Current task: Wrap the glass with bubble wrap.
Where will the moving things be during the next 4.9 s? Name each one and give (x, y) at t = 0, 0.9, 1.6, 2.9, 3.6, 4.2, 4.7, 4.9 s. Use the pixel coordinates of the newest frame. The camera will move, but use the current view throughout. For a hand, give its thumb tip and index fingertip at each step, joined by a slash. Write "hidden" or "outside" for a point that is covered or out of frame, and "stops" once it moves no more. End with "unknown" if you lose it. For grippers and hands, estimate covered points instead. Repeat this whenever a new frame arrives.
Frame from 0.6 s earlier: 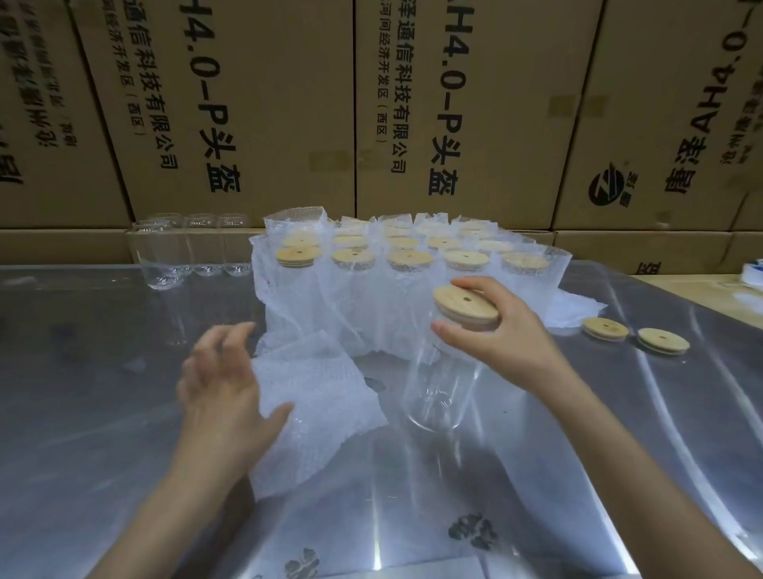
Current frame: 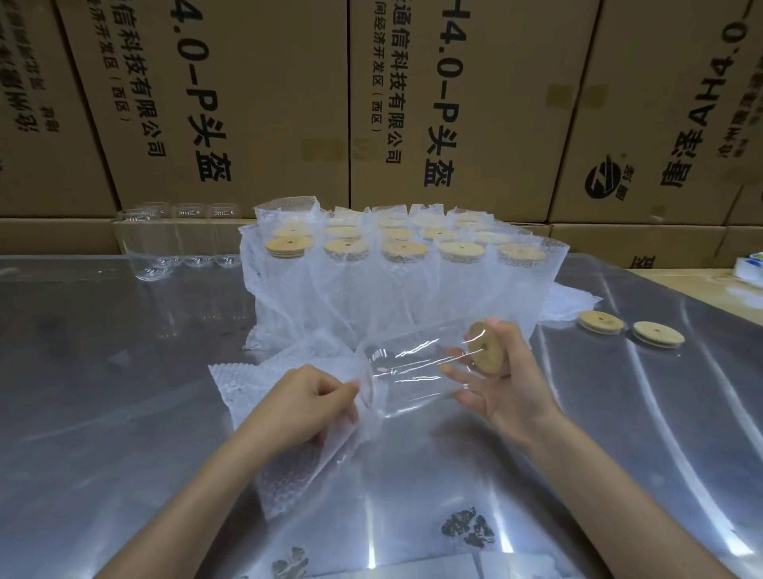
clear glass with bamboo lid: (429, 365) (393, 390) (408, 352) (362, 319) (431, 357) (410, 371) (300, 327) (289, 313)
bubble wrap bag: (298, 418) (315, 406) (380, 368) (362, 325) (423, 368) (406, 378) (297, 331) (287, 316)
left hand: (360, 378)/(353, 424) (320, 317)/(316, 358) (387, 349)/(370, 297) (303, 319)/(343, 313) (424, 417)/(399, 353) (432, 412)/(415, 344) (345, 337)/(284, 305) (326, 319)/(262, 293)
right hand: (478, 320)/(463, 338) (442, 355)/(441, 334) (472, 328)/(455, 328) (449, 361)/(413, 349) (483, 300)/(444, 291) (396, 384)/(419, 300) (384, 381)/(404, 333) (394, 376)/(412, 335)

